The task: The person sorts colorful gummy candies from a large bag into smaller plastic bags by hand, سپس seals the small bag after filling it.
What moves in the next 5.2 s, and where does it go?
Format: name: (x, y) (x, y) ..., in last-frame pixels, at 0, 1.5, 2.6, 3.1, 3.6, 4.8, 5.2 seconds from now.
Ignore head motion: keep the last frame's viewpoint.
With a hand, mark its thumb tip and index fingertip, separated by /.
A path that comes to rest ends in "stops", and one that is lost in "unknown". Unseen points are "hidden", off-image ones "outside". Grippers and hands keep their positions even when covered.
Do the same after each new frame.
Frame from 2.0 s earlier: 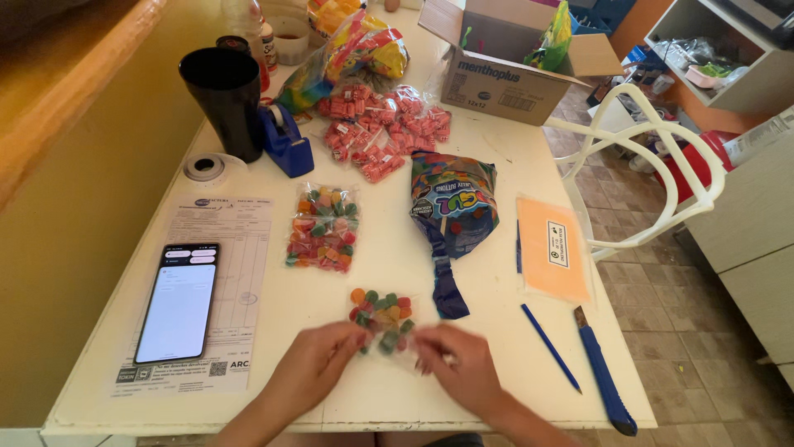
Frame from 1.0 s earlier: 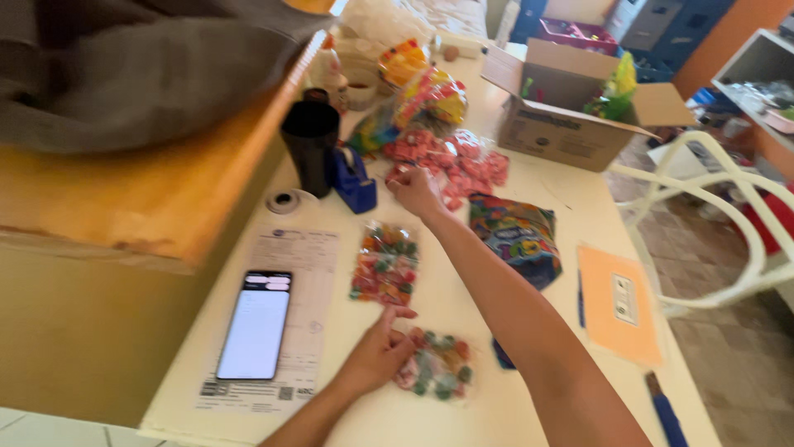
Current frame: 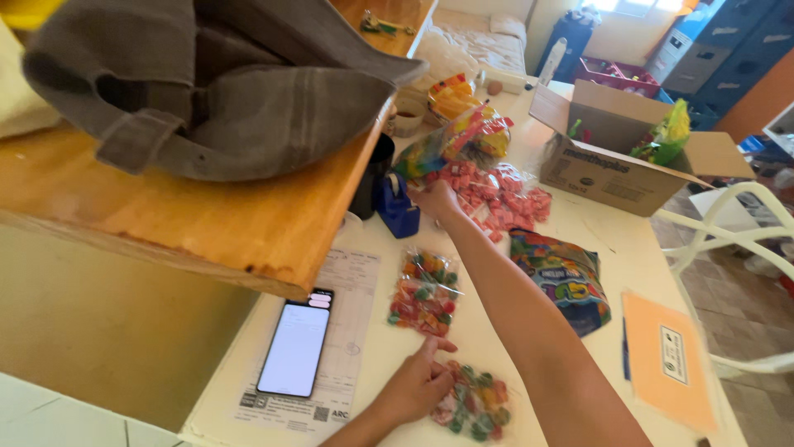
small clear bag filled with gummies: (471, 401) (472, 395) (469, 400) (473, 400) (471, 402) (449, 393) (427, 401)
left hand: (448, 376)/(454, 355) (452, 369)/(456, 355) (447, 375)/(452, 350) (453, 371)/(457, 352) (452, 373)/(456, 353) (429, 369)/(433, 348) outside/(425, 408)
right hand: (405, 189)/(426, 203) (405, 188)/(415, 190) (438, 231)/(450, 235) (483, 370)/(491, 370) (472, 386)/(488, 360) (498, 420)/(474, 391) outside/(440, 415)

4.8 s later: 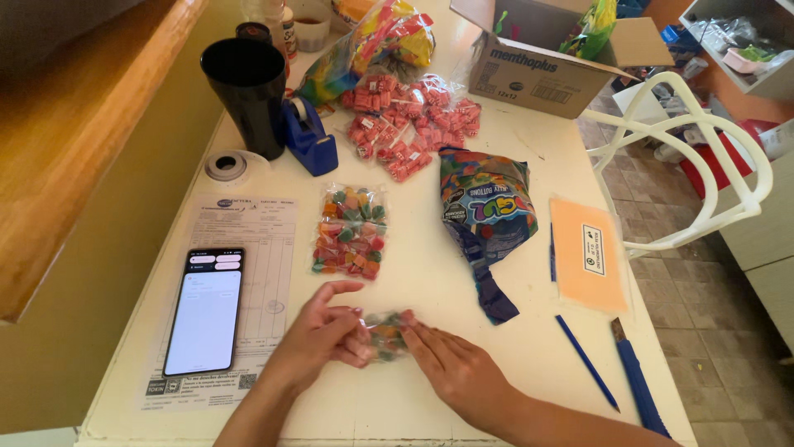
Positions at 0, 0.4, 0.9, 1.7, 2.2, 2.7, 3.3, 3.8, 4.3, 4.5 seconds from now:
small clear bag filled with gummies: (385, 335) (364, 346) (376, 343) (327, 275) (316, 271) stops
small clear plastic bag: hidden hidden hidden hidden (576, 234) (573, 224) (593, 218) (619, 190) (523, 264) (500, 289)
left hand: (360, 316)/(364, 293) (364, 414)/(357, 358) (336, 360)/(358, 357) (392, 295)/(387, 236) (546, 263)/(559, 235) (564, 221)/(545, 193) (563, 211)/(571, 178) (606, 168)/(614, 144) (492, 276)/(493, 271) (483, 311)/(475, 281)
right hand: (434, 354)/(406, 332) (376, 415)/(375, 361) (403, 345)/(391, 343) (557, 260)/(583, 263) (579, 248)/(583, 255) (581, 251)/(583, 253) (584, 251)/(586, 250) (575, 250)/(579, 246) (551, 277)/(542, 256) (531, 283)/(522, 285)

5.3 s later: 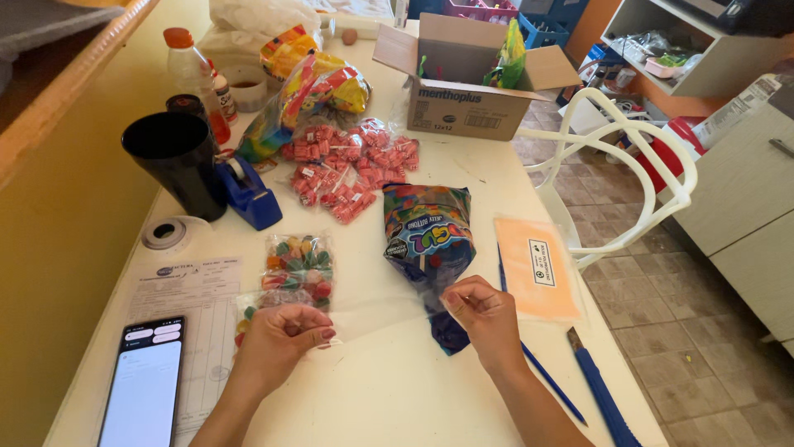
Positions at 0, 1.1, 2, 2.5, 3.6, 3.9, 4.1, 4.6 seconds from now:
small clear plastic bag: (382, 313) (379, 309) (385, 312) (367, 343) (348, 311) (362, 300) (359, 302) (373, 312)
left hand: (334, 332)/(328, 326) (340, 323)/(323, 336) (343, 325)/(333, 333) (374, 347)/(340, 353) (370, 361)/(383, 346) (375, 367)/(382, 365) (346, 341)/(356, 331) (341, 330)/(360, 313)
right hand: (444, 294)/(443, 301) (458, 284)/(450, 296) (445, 294)/(467, 271) (376, 349)/(378, 358) (345, 331)/(335, 322) (359, 290)/(339, 269) (368, 334)/(343, 309) (447, 279)/(438, 270)

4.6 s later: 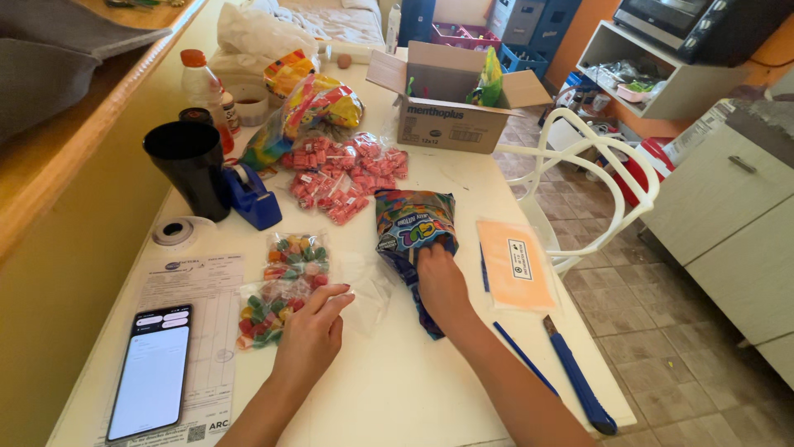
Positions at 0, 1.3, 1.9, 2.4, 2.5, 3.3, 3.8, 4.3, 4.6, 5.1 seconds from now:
small clear plastic bag: (362, 296) (366, 293) (374, 284) (353, 278) (354, 277) (365, 272) stops
handful of colorful gummy candies: hidden (418, 266) (383, 271) (354, 269) (354, 275) (355, 271) (352, 269) hidden hidden hidden
left hand: (333, 312)/(351, 295) (344, 327)/(365, 301) (359, 293)/(373, 261) (348, 284)/(355, 244) (347, 285)/(355, 244) (348, 287)/(360, 248) (343, 284)/(352, 244) stops
right hand: (431, 271)/(422, 263) (417, 264)/(410, 256) (380, 273)/(368, 253) (359, 267)/(360, 247) (362, 259)/(362, 246) (426, 259)/(415, 249) (405, 272)/(398, 264) (430, 266)/(424, 269) (416, 281)/(402, 266) (424, 269)/(416, 266)

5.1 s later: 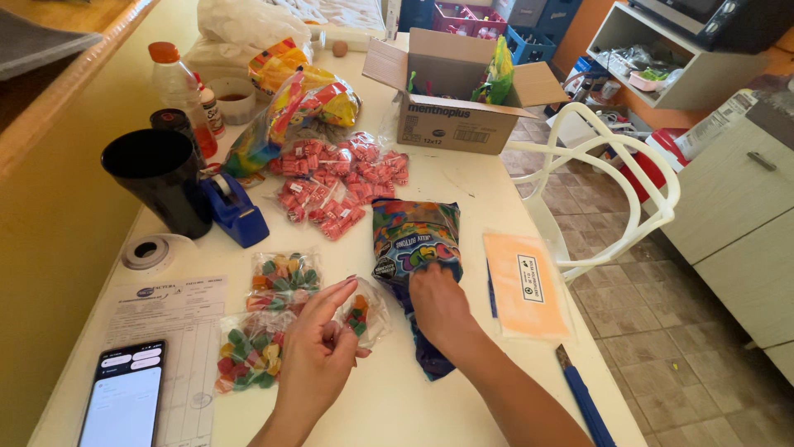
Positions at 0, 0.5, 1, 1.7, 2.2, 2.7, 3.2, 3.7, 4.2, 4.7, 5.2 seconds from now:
small clear plastic bag: (365, 313) (367, 314) (366, 314) (362, 318) (364, 316) (358, 318) (359, 318) (359, 317) (351, 326) (351, 317) (354, 316)
right hand: (432, 293)/(423, 289) (431, 270)/(430, 248) (417, 308)/(412, 300) (420, 274)/(416, 274) (423, 276)/(419, 281) (364, 325)/(366, 317) (416, 282)/(403, 275) (409, 259)/(406, 239) (352, 308)/(350, 297) (417, 277)/(408, 265) (424, 283)/(416, 275)

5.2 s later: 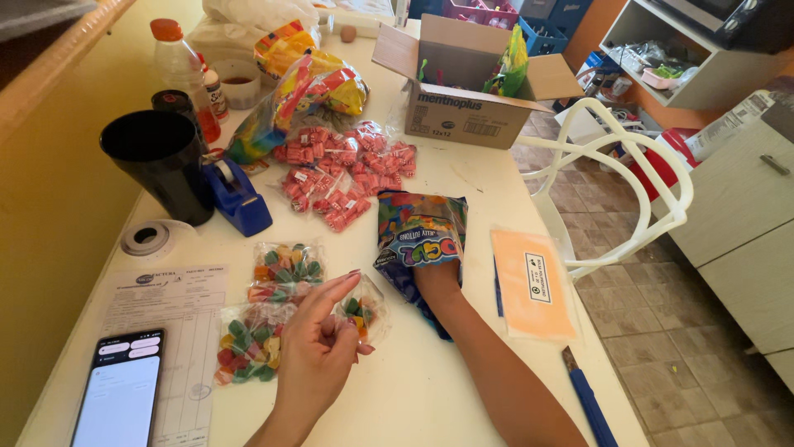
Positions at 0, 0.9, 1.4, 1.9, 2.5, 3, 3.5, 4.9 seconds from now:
large blue Mogul candy bag: (421, 236) (423, 246) (422, 240) (422, 237) (431, 249) (419, 239) (422, 240) (429, 261)
left hand: (346, 323)/(358, 278) (344, 334)/(365, 281) (340, 327)/(356, 278) (345, 329)/(363, 281) (337, 330)/(359, 281) (341, 328)/(360, 281) (342, 330)/(362, 282) (334, 334)/(361, 292)
right hand: (429, 278)/(421, 270) (373, 340)/(348, 300) (420, 264)/(411, 239) (422, 265)/(415, 238) (371, 325)/(362, 301) (424, 272)/(430, 260) (433, 261)/(436, 237) (370, 363)/(370, 336)

